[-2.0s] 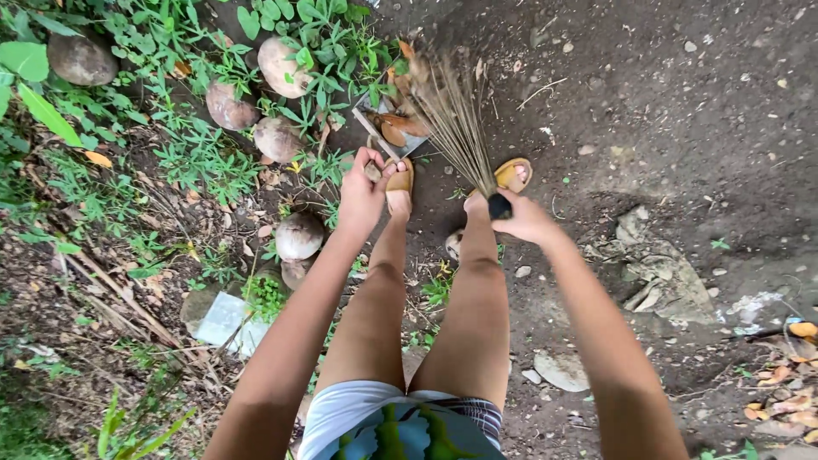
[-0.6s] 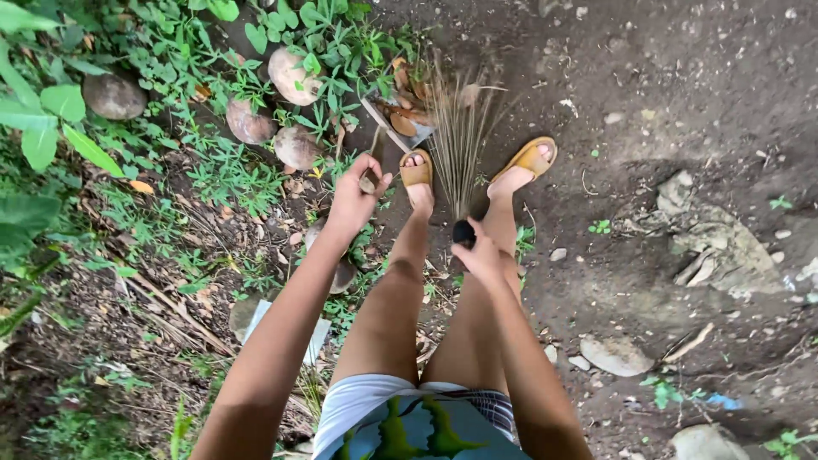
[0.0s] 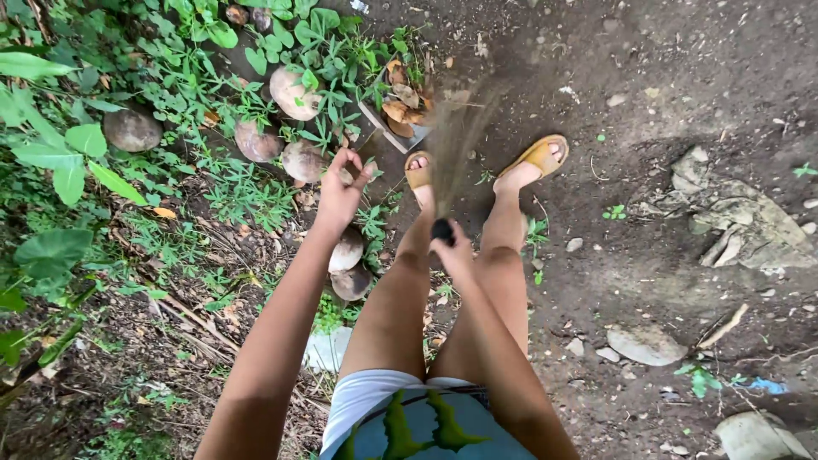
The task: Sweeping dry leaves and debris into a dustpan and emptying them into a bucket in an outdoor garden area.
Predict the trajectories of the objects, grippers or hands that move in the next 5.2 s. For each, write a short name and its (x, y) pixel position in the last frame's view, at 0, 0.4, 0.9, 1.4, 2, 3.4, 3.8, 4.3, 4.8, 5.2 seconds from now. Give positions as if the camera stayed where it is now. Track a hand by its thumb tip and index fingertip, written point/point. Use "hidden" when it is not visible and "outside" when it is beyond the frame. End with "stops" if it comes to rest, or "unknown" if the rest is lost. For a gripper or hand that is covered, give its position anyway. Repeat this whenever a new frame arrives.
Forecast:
stick broom with black binding: (451, 160) (541, 103) (459, 162) (461, 137) (510, 123) (590, 224) outside outside outside outside
metal dustpan with wooden handle: (394, 124) (403, 125) (389, 127) (390, 127) (388, 130) (516, 194) (771, 139) outside outside outside
small heap of dry leaves and debris: (403, 102) (403, 102) (403, 102) (403, 102) (403, 102) (514, 173) (816, 113) outside outside outside
left hand: (372, 168)/(358, 171) (373, 170)/(361, 171) (370, 179)/(357, 181) (368, 180)/(355, 182) (368, 182)/(355, 182) (492, 236)/(478, 250) (619, 244)/(603, 258) outside outside outside
right hand: (442, 242)/(454, 222) (602, 212)/(607, 166) (490, 244)/(494, 215) (477, 221)/(484, 191) (507, 207)/(520, 182) (629, 348)/(637, 299) (803, 432)/outside outside outside outside

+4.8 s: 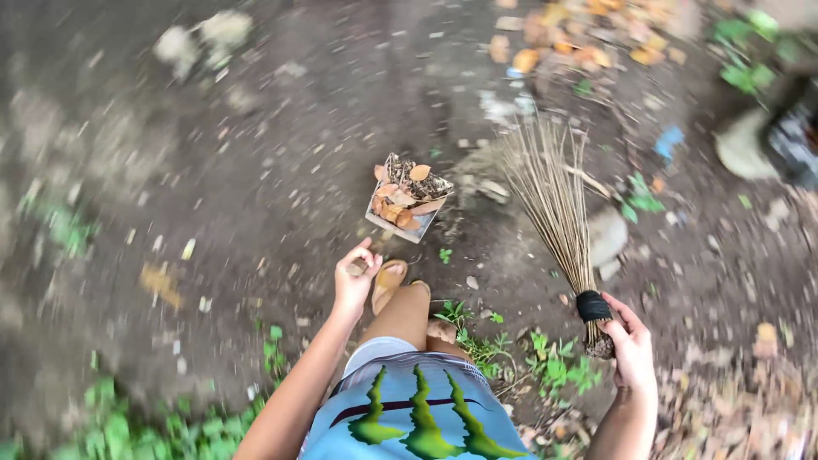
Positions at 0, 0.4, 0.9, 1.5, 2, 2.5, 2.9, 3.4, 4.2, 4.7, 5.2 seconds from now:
stick broom with black binding: (566, 236) (681, 314) (732, 372) outside outside outside outside outside outside outside outside
metal dustpan with wooden handle: (405, 207) (515, 175) (680, 198) outside outside outside outside outside outside outside outside
small heap of dry leaves and debris: (406, 192) (509, 168) (640, 193) outside outside outside outside outside outside stops
left hand: (381, 260)/(371, 267) (460, 202)/(450, 203) (611, 181)/(605, 176) outside outside outside outside outside outside outside outside
right hand: (604, 324)/(603, 296) (658, 390)/(663, 373) (708, 428)/(700, 412) outside outside outside outside outside outside outside outside

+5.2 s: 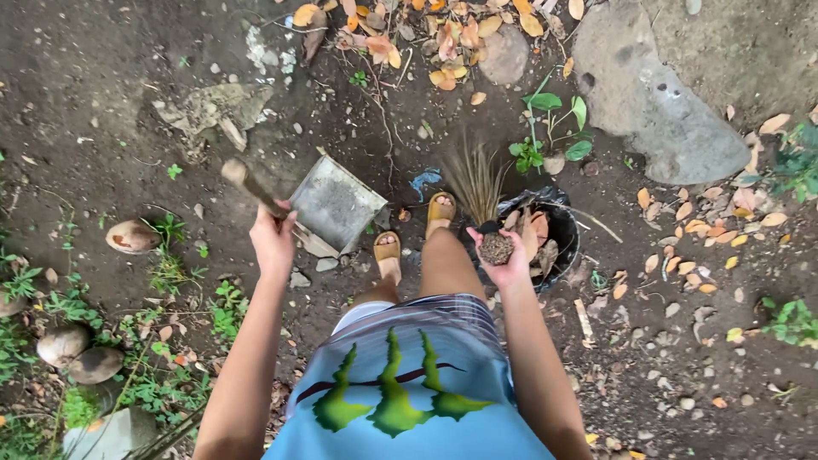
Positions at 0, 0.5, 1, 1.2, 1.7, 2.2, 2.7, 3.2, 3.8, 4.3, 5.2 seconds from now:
stick broom with black binding: (481, 194) (484, 111) (522, 44) (516, 74) outside (458, 57) (409, 85) (353, 35) (302, 30) outside (295, 26)
metal dustpan with wooden handle: (334, 207) (403, 142) (386, 120) (375, 122) (368, 130) (336, 124) (263, 74) outside (183, 3) (172, 20) (182, 10)
left hand: (294, 215)/(283, 207) (328, 191)/(319, 185) (324, 185)/(315, 183) (322, 188)/(311, 186) (323, 211)/(312, 209) (296, 202)/(284, 202) (223, 138)/(208, 135) (165, 70)/(147, 62) (129, 72)/(108, 64) (118, 79)/(97, 70) (129, 58)/(109, 47)
right hand: (504, 229)/(489, 226) (508, 188)/(495, 181) (537, 85)/(522, 88) (497, 154)/(491, 157) (542, 22)/(543, 24) (482, 75)/(481, 80) (429, 104)/(430, 108) (369, 83)/(373, 93) (293, 95)/(305, 101) (343, 34)/(356, 40) (316, 58)/(322, 72)

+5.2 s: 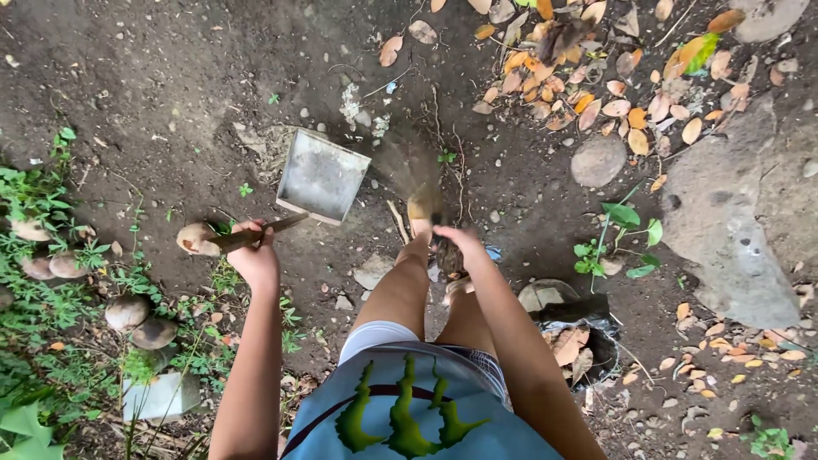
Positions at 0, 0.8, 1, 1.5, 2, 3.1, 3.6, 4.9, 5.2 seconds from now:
stick broom with black binding: (419, 185) (563, 134) (531, 167) (557, 146) (630, 178) (523, 178) (357, 122) (455, 103) (405, 79)
metal dustpan with wooden handle: (321, 178) (354, 153) (362, 146) (364, 143) (391, 127) (365, 153) (339, 160) (385, 125) (374, 141)
left hand: (270, 229)/(259, 228) (291, 217)/(278, 218) (301, 204)/(288, 205) (302, 197)/(290, 196) (322, 181)/(312, 178) (298, 208)/(285, 207) (296, 230)/(288, 231) (324, 197)/(318, 198) (318, 200)/(310, 200)
right hand: (435, 228)/(436, 236) (540, 204)/(549, 204) (510, 220)/(512, 217) (516, 223)/(521, 218) (593, 238)/(582, 229) (535, 224)/(528, 221) (371, 175)/(368, 178) (410, 138)/(410, 143) (412, 114)/(406, 117)

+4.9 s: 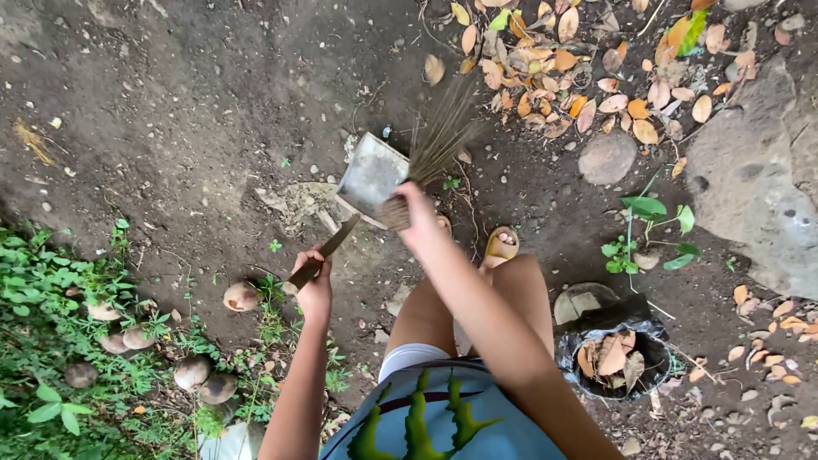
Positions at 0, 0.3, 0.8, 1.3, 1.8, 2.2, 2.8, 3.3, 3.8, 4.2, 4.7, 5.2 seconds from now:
stick broom with black binding: (432, 147) (380, 137) (556, 181) (730, 264) (772, 184) (745, 172) (763, 188) (782, 167) (808, 144) outside outside outside
metal dustpan with wooden handle: (372, 179) (365, 195) (438, 171) (621, 159) (700, 146) (714, 136) (738, 138) (733, 139) (723, 120) (718, 105) (799, 52) outside
left hand: (329, 255)/(323, 258) (324, 259)/(316, 261) (390, 236)/(386, 233) (531, 203)/(532, 199) (623, 191)/(623, 185) (634, 191)/(634, 185) (654, 193)/(655, 188) (647, 189)/(643, 184) (627, 183)/(622, 179) (630, 170)/(626, 169) (715, 127)/(714, 123) outside
right hand: (396, 187)/(399, 190) (392, 167)/(389, 168) (564, 243)/(558, 242) (707, 284)/(692, 278) (741, 274)/(727, 263) (722, 258)/(735, 240) (746, 297)/(776, 267) (754, 259)/(772, 237) (787, 241)/(797, 216) (814, 205)/outside outside outside

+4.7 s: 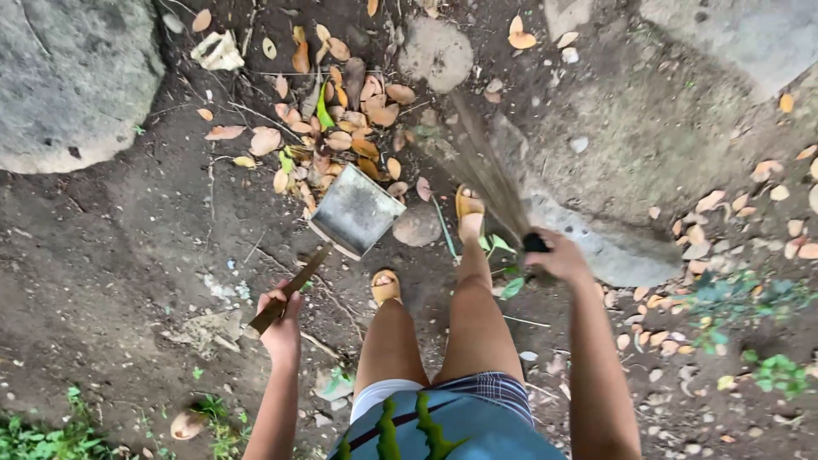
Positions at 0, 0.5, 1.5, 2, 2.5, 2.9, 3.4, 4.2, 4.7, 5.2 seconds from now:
stick broom with black binding: (492, 185) (496, 170) (665, 140) (659, 126) (535, 116) (599, 40) (573, 129) outside (478, 11) outside
metal dustpan with wooden handle: (354, 212) (401, 152) (395, 132) (445, 89) (418, 137) (392, 151) (393, 159) (375, 163) (351, 156) (349, 132)
left hand: (298, 295)/(285, 299) (346, 246)/(335, 250) (336, 212)/(323, 217) (359, 178)/(345, 182) (346, 212)/(332, 214) (336, 240)/(323, 244) (338, 247)/(326, 253) (336, 263)/(325, 270) (328, 255)/(319, 262) (328, 246)/(318, 253)
right hand: (526, 259)/(532, 231) (491, 240)/(501, 227) (634, 223)/(646, 211) (634, 229)/(639, 215) (547, 192)/(552, 183) (587, 136)/(601, 116) (563, 204)/(577, 198) (545, 26)/(548, 26) (585, 50)/(559, 13) (514, 62)/(495, 22)

